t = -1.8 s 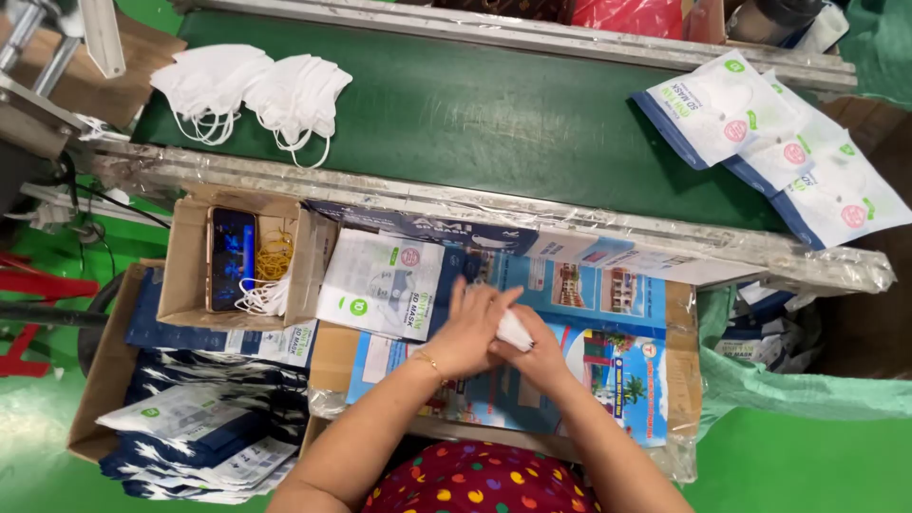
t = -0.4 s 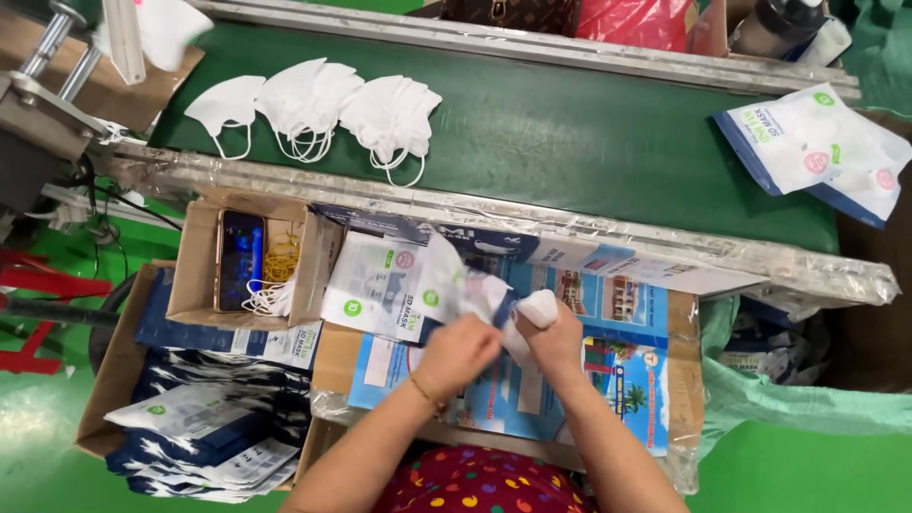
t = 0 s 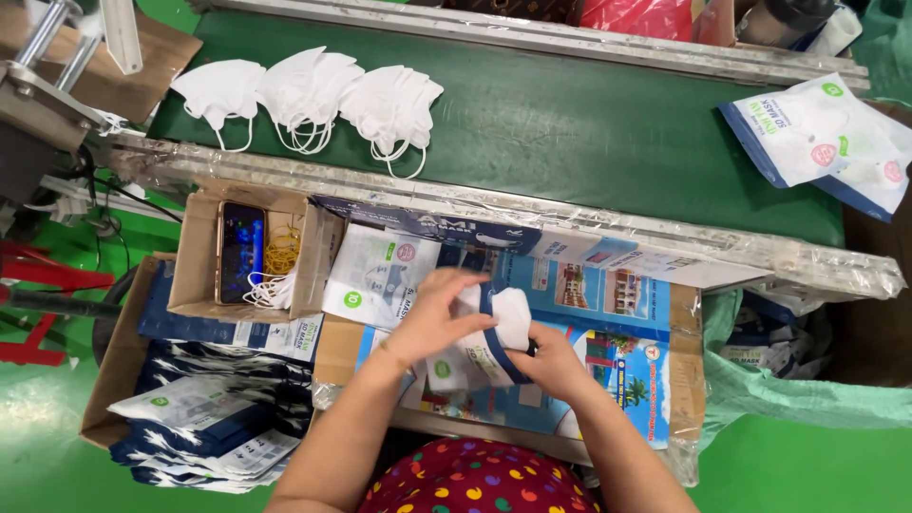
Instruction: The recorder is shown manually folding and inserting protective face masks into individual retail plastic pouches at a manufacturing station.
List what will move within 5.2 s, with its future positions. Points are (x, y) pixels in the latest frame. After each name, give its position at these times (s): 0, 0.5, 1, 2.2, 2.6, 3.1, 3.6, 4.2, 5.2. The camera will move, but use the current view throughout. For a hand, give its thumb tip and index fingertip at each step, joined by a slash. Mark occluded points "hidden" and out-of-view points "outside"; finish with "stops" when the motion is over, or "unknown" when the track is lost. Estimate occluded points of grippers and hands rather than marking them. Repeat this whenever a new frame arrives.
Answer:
stack of white masks: (390, 107) (390, 107) (390, 107) (512, 334) (507, 338) (523, 374) (538, 323) (498, 322) hidden
white and navy mask pouch: (475, 346) (479, 367) (506, 305) (749, 141) stops
white and navy mask pouch: (382, 279) (382, 279) (382, 279) (382, 279) (382, 279) (373, 282) (379, 277) (441, 285) (469, 375)
left hand: (490, 312)/(471, 268) (492, 344)/(483, 330) (457, 264)/(457, 255) (496, 367)/(498, 296) (494, 344)/(495, 315) (436, 295)/(431, 276) (429, 286)/(421, 273) (470, 325)/(463, 323) (486, 351)/(479, 334)
right hand: (504, 352)/(498, 334) (515, 354)/(510, 330) (565, 312)/(558, 313) (502, 364)/(534, 301) (502, 353)/(517, 313) (542, 348)/(534, 331) (552, 342)/(545, 321) (499, 321)/(517, 303) (503, 365)/(496, 355)

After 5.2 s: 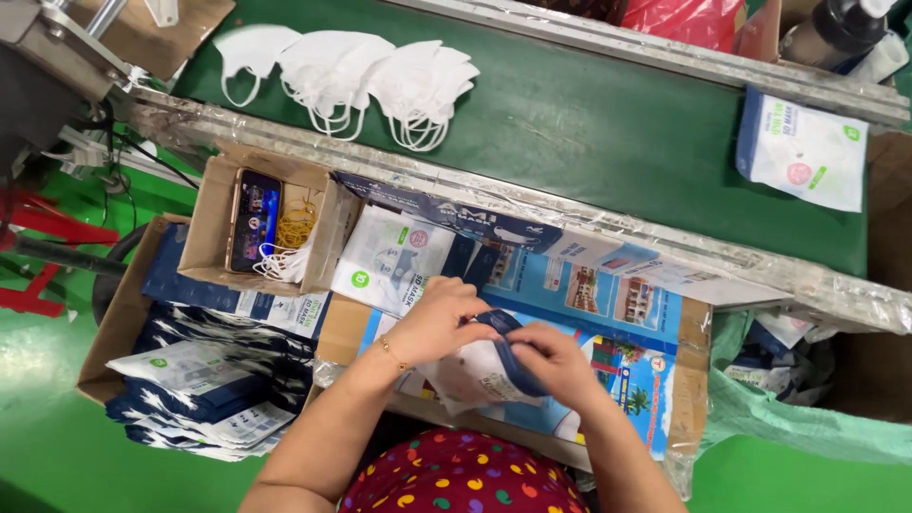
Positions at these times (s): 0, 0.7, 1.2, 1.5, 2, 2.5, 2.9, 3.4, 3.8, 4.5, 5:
stack of white masks: (422, 86) (417, 84) (486, 157) (520, 305) (517, 340) (579, 358) (518, 313) (504, 324) (521, 316) hidden hidden
white and navy mask pouch: (482, 365) (636, 201) (676, 141) stops
white and navy mask pouch: (396, 262) (396, 262) (396, 262) (396, 262) (396, 262) (389, 259) (394, 259) (365, 300) (335, 454) (344, 501) (377, 487)
left hand: (497, 341)/(491, 324) (458, 153)/(440, 95) (472, 198)/(474, 188) (496, 331)/(478, 244) (502, 351)/(524, 304) (447, 283)/(446, 273) (439, 277)/(432, 263) (474, 327)/(465, 320) (468, 345)/(456, 303) (446, 341)/(438, 332) (476, 373)/(476, 361)
right hand: (511, 357)/(504, 346) (621, 289)/(594, 279) (579, 310)/(587, 265) (543, 326)/(551, 299) (506, 351)/(506, 327) (592, 354)/(588, 337) (532, 339)/(533, 313) (507, 331)/(509, 319) (512, 350)/(506, 341) (528, 343)/(520, 328) (532, 339)/(526, 323)

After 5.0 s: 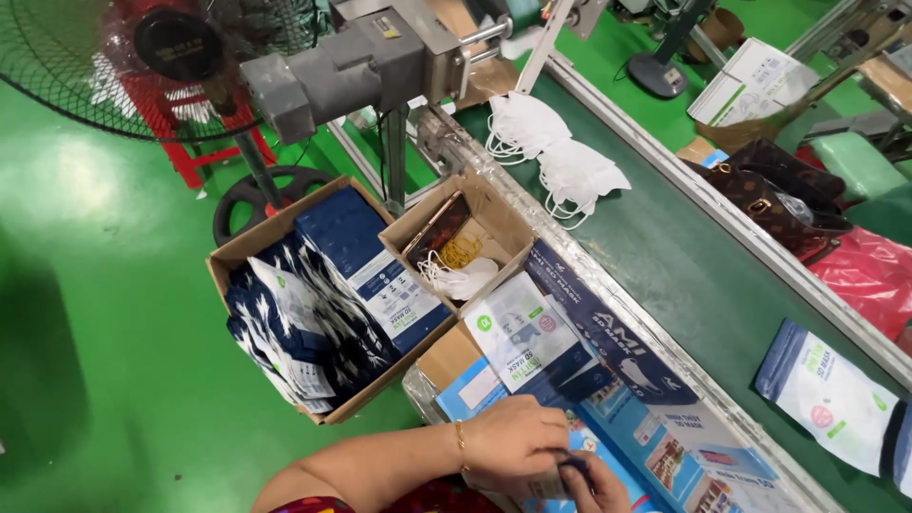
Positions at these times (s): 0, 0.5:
left hand: (555, 461)/(558, 451) (346, 401)/(309, 373)

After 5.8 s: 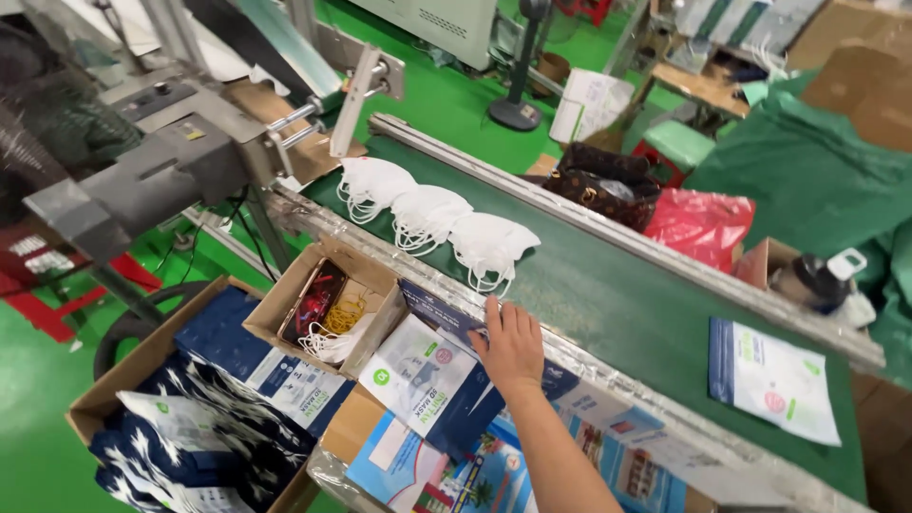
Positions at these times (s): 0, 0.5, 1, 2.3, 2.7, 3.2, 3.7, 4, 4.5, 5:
stack of white masks: (492, 245) (492, 245) (492, 245) (550, 440) (546, 477) outside (533, 493) (525, 471) (541, 477) hidden
white and navy mask pouch: (425, 378) (425, 378) (425, 378) (425, 378) (425, 378) (431, 378) (442, 389) (490, 393) (540, 450) (536, 472)
right hand: (473, 335)/(494, 296) (484, 333)/(506, 296) (497, 335)/(512, 304) (571, 463)/(588, 429) (532, 503)/(585, 455) outside/(609, 511) outside/(545, 490) (531, 472)/(537, 456) (538, 499)/(533, 494) outside/(527, 505)

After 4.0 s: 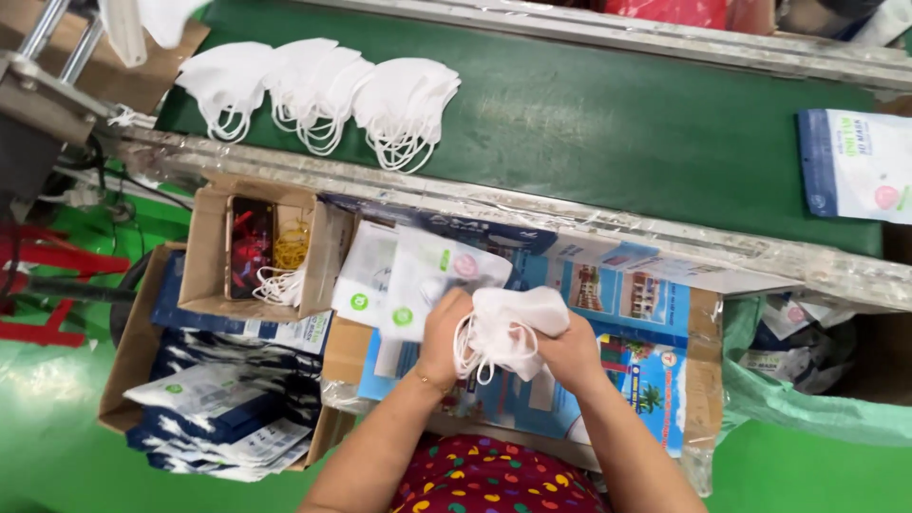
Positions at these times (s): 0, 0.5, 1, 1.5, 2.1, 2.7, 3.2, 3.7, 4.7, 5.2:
stack of white masks: (405, 100) (405, 100) (405, 100) (405, 100) (405, 100) (533, 216) (538, 329) (539, 340) (494, 336) (537, 312)
white and navy mask pouch: (439, 285) (500, 339) (500, 365) (511, 358) (534, 288) (733, 182) stops
white and navy mask pouch: (366, 276) (366, 276) (366, 276) (366, 276) (366, 276) (366, 276) (366, 276) (406, 280) (440, 290) (483, 267)
left hand: (491, 323)/(483, 315) (512, 341)/(499, 279) (520, 353)/(516, 334) (506, 340)/(507, 336) (488, 258)/(486, 236) (491, 242)/(506, 225) (515, 356)/(540, 277) (479, 303)/(486, 271) (496, 339)/(486, 319) (492, 318)/(485, 301)
right hand: (515, 334)/(518, 314) (530, 353)/(525, 347) (536, 368)/(523, 356) (535, 358)/(530, 342) (590, 305)/(580, 303) (597, 306)/(592, 259) (532, 342)/(548, 303) (551, 359)/(543, 335) (504, 335)/(510, 314) (521, 317)/(532, 300)

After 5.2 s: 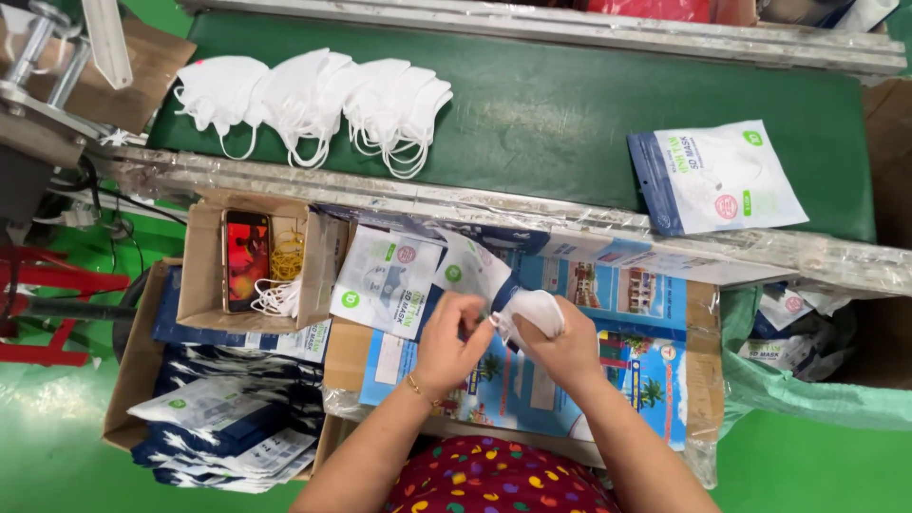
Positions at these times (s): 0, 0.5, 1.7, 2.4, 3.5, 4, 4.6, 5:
stack of white masks: (395, 103) (395, 103) (395, 103) (398, 82) (526, 326) (555, 313) (491, 341) (534, 319)
white and navy mask pouch: (472, 271) (482, 276) (490, 362) (688, 109) stops
white and navy mask pouch: (388, 282) (388, 282) (388, 282) (388, 282) (388, 282) (387, 281) (422, 293) (439, 303)
left hand: (489, 321)/(481, 305) (493, 330)/(493, 301) (490, 345)/(489, 330) (431, 121)/(393, 62) (514, 345)/(526, 288) (435, 301)/(430, 290) (473, 315)/(467, 311) (505, 331)/(496, 330)
right hand: (517, 319)/(527, 302) (527, 317)/(537, 306) (513, 363)/(516, 310) (584, 288)/(573, 260) (510, 349)/(520, 301) (565, 333)/(570, 327) (508, 332)/(515, 304) (525, 312)/(527, 301)

